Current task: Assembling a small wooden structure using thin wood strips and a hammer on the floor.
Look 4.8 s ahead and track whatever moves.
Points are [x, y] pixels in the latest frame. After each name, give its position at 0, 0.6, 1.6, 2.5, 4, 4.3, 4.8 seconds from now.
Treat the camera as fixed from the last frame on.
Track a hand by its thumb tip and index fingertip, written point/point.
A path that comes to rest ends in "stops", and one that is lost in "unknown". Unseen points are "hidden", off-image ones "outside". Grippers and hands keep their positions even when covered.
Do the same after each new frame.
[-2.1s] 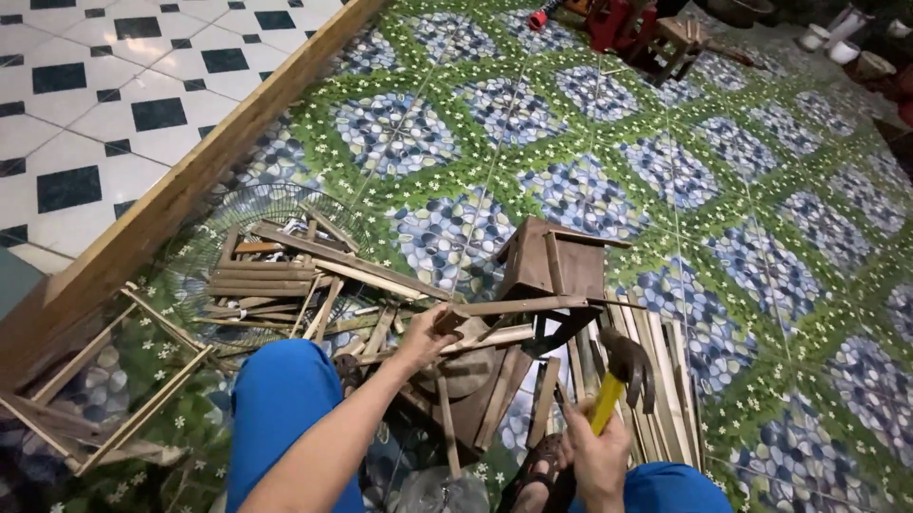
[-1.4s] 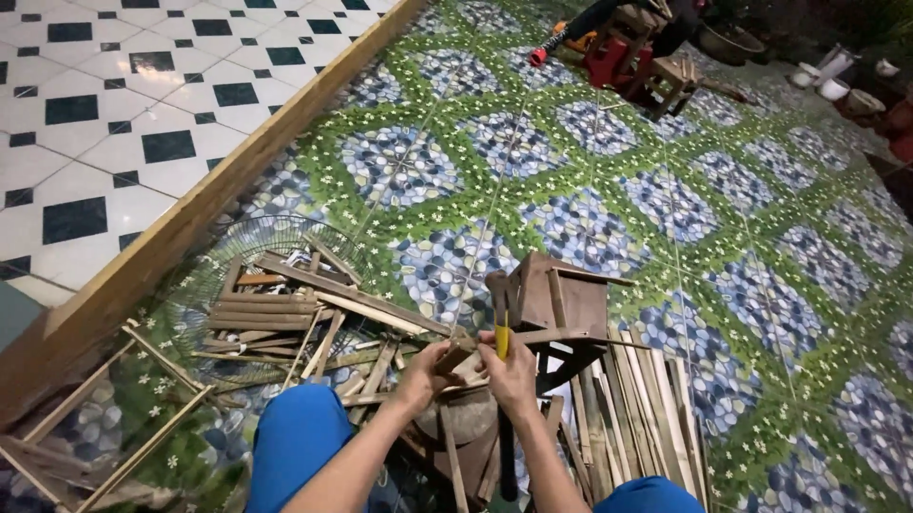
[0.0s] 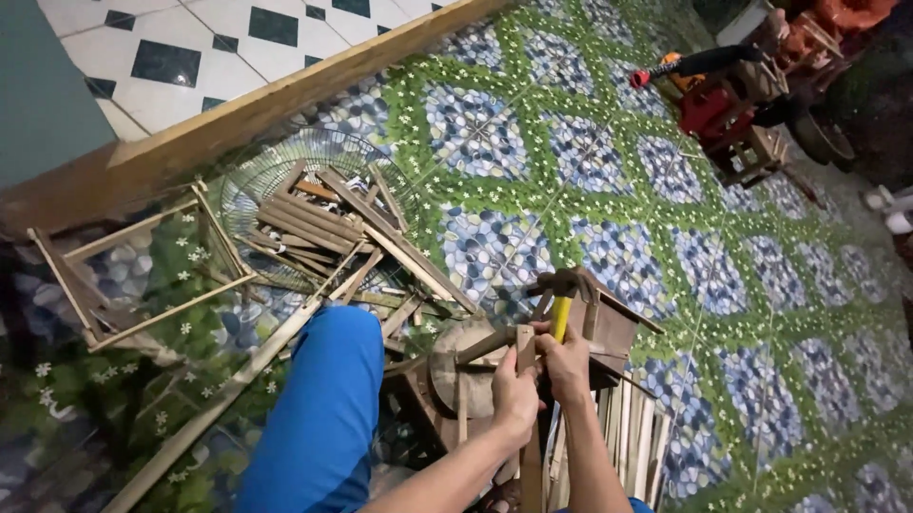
claw hammer with yellow and black handle: [556, 349] [556, 349] [541, 357] [577, 384] [588, 351] [600, 349] [618, 352]
left hand: [528, 370]/[528, 344] [525, 368]/[510, 344] [513, 355]/[521, 351] [512, 355]/[527, 352] [521, 350]/[530, 365] [516, 355]/[529, 366] [519, 358]/[534, 364]
right hand: [539, 341]/[535, 329] [537, 341]/[533, 328] [529, 335]/[530, 326] [570, 394]/[569, 372] [570, 365]/[567, 348] [577, 361]/[577, 346] [606, 353]/[602, 335]

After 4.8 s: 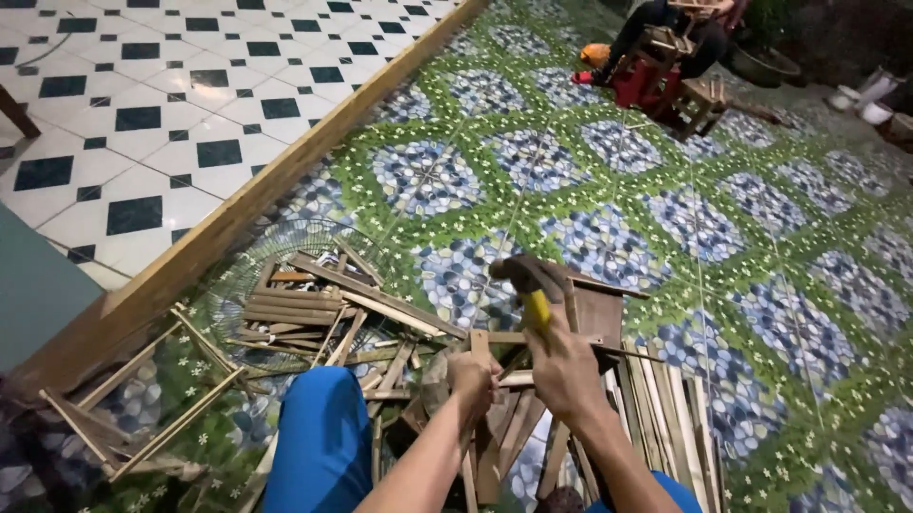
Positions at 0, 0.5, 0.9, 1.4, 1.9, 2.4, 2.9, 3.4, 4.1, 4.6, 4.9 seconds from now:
claw hammer with yellow and black handle: [545, 331] [548, 336] [526, 359] [525, 336] [522, 347] [529, 357] [539, 364] [531, 368] [527, 362] [530, 361] [540, 364]
left hand: [487, 367]/[499, 368] [484, 354]/[497, 367] [481, 353]/[491, 367] [487, 349]/[474, 345] [482, 359]/[473, 336] [479, 350]/[470, 340] [475, 362]/[465, 338] [465, 351]/[467, 337] [470, 358]/[475, 335] [475, 335]/[488, 343] [477, 370]/[485, 336]
right hand: [533, 335]/[528, 320] [532, 340]/[524, 328] [510, 364]/[512, 351] [511, 342]/[518, 335] [510, 347]/[520, 344] [512, 353]/[521, 347] [522, 361]/[531, 352] [521, 365]/[517, 361] [530, 366]/[521, 359] [525, 363]/[524, 365] [529, 360]/[535, 372]

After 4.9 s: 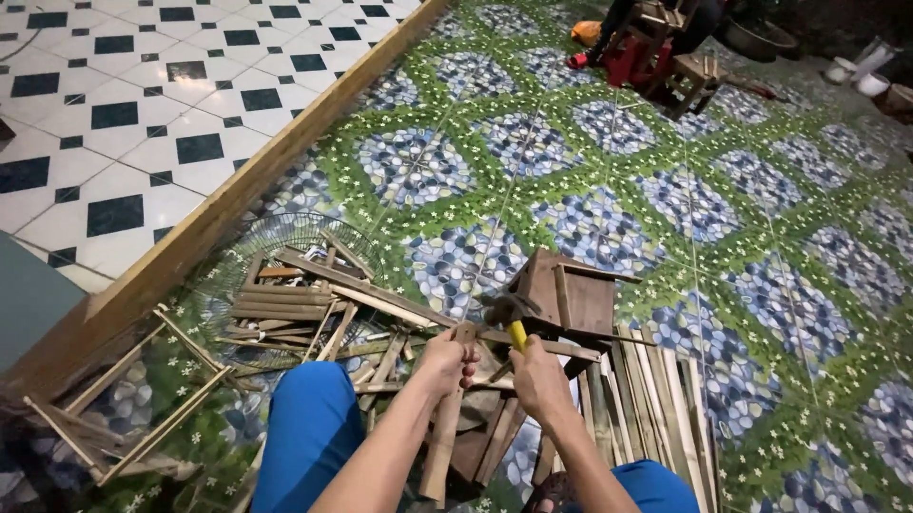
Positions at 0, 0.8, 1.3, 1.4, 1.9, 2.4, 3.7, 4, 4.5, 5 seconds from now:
claw hammer with yellow and black handle: [525, 353] [523, 353] [512, 351] [502, 348] [515, 342] [565, 338] [598, 332] stops
partly assembled wooden strip frame: [466, 382] [468, 383] [465, 386] [466, 384] [468, 387] [468, 383] [457, 324] [454, 366] [464, 375] [464, 368]
left hand: [463, 361]/[472, 326] [470, 365]/[476, 370] [470, 369]/[481, 369] [468, 372]/[480, 372] [468, 366]/[479, 371] [467, 369]/[468, 364] [493, 342]/[490, 305] [505, 375]/[502, 361] [425, 326]/[427, 312] [426, 318]/[420, 297]
right hand: [514, 350]/[521, 361] [509, 350]/[518, 345] [504, 348]/[498, 332] [498, 351]/[495, 352] [491, 334]/[499, 322] [545, 333]/[544, 345] [527, 311]/[528, 308] [523, 341]/[520, 353] [532, 334]/[528, 336] [518, 376]/[526, 322]

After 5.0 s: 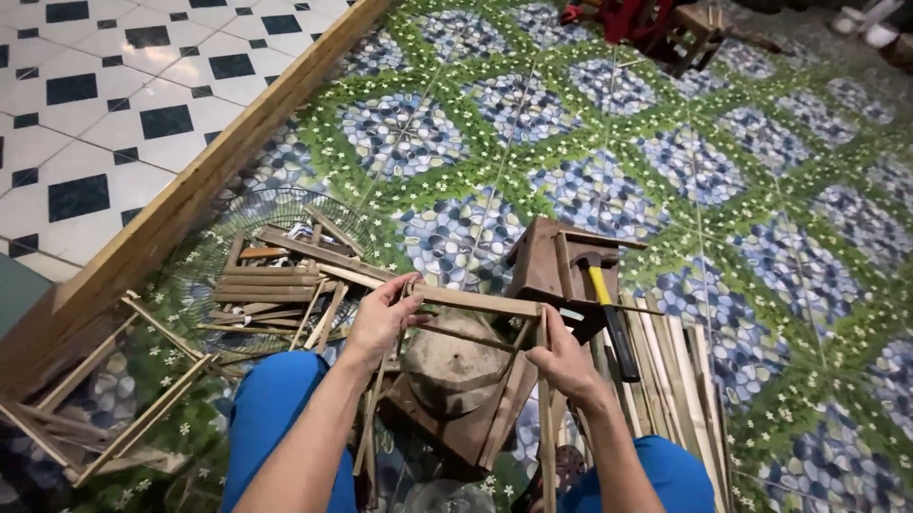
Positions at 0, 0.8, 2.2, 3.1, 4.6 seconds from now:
partly assembled wooden strip frame: [464, 349] [483, 363] [497, 349] [496, 345] [462, 390]
left hand: [420, 296]/[413, 274] [441, 332]/[437, 308] [439, 342]/[444, 323] [436, 331]/[428, 311] [414, 360]/[412, 355]
right hand: [523, 356]/[531, 297] [536, 345]/[536, 315] [592, 314]/[576, 304] [581, 313]/[562, 311] [517, 316]/[520, 320]

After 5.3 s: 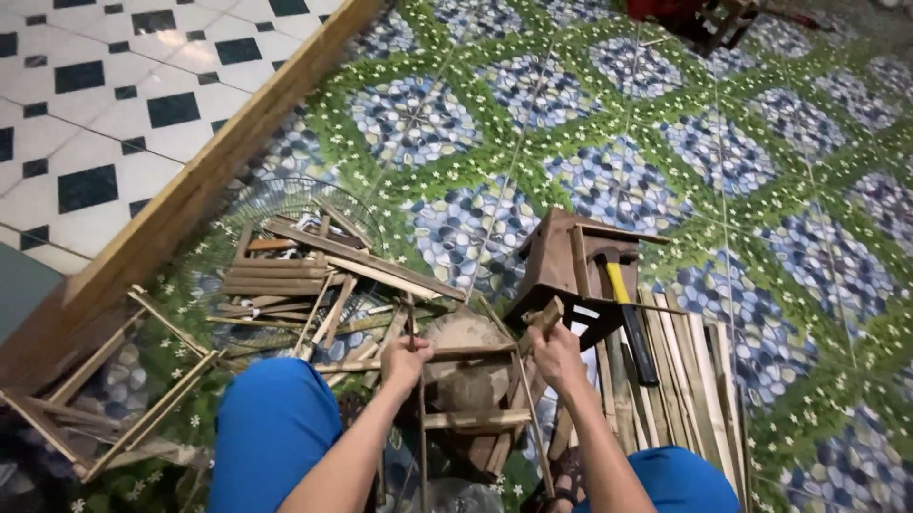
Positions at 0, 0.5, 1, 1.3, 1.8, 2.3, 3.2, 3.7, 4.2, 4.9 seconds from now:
short flat wood strip: [561, 432] [561, 432] [561, 432] [561, 432] [563, 407] [575, 400] [466, 297] [467, 290] [527, 276] [514, 284]
left hand: [432, 351]/[426, 344] [423, 353]/[420, 344] [422, 360]/[418, 353] [416, 362]/[413, 353] [415, 371]/[412, 365] [410, 371]/[411, 363] [434, 354]/[439, 355] [393, 306]/[373, 285] [487, 295]/[497, 273] [479, 300]/[489, 275]
right hand: [530, 329]/[530, 331] [523, 330]/[519, 329] [517, 352]/[523, 327] [616, 383]/[616, 376] [548, 444]/[570, 437] [574, 441]/[570, 426] [508, 314]/[511, 269] [528, 303]/[521, 275] [537, 307]/[563, 245] [527, 334]/[547, 310]

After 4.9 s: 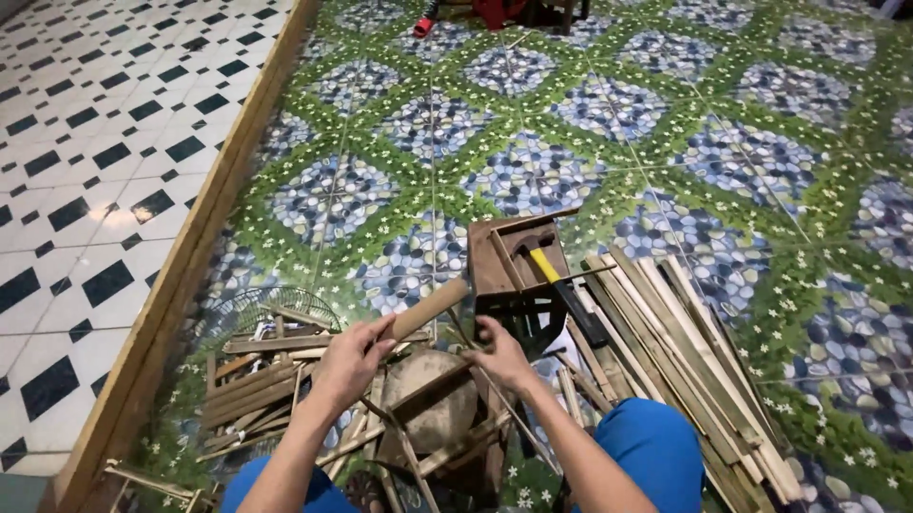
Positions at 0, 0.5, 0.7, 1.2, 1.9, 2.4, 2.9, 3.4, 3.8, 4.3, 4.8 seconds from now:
partly assembled wooden strip frame: [445, 413] [423, 413] [433, 415] [409, 406] [397, 371] [437, 370] [471, 386] [459, 397] [474, 406] [472, 402] [476, 397]
short flat wood strip: [418, 315] [388, 342] [384, 347] [392, 337] [513, 377] [565, 405] [592, 417] [575, 404] [585, 405] [584, 385] [571, 373]
left hand: [392, 343]/[396, 316] [308, 396]/[293, 385] [405, 439]/[393, 443] [397, 437]/[391, 423] [360, 395]/[343, 375] [392, 420]/[359, 392] [420, 451]/[402, 415] [403, 422]/[391, 386] [435, 438]/[398, 395] [431, 386]/[383, 340] [508, 317]/[502, 313]
right hand: [466, 351]/[481, 320] [439, 298]/[441, 297] [441, 301]/[444, 298] [459, 301]/[459, 301] [549, 313]/[530, 302] [575, 322]/[567, 299] [590, 335]/[581, 327] [567, 323]/[560, 317] [568, 319]/[561, 320] [549, 304]/[547, 310] [557, 292]/[556, 289]

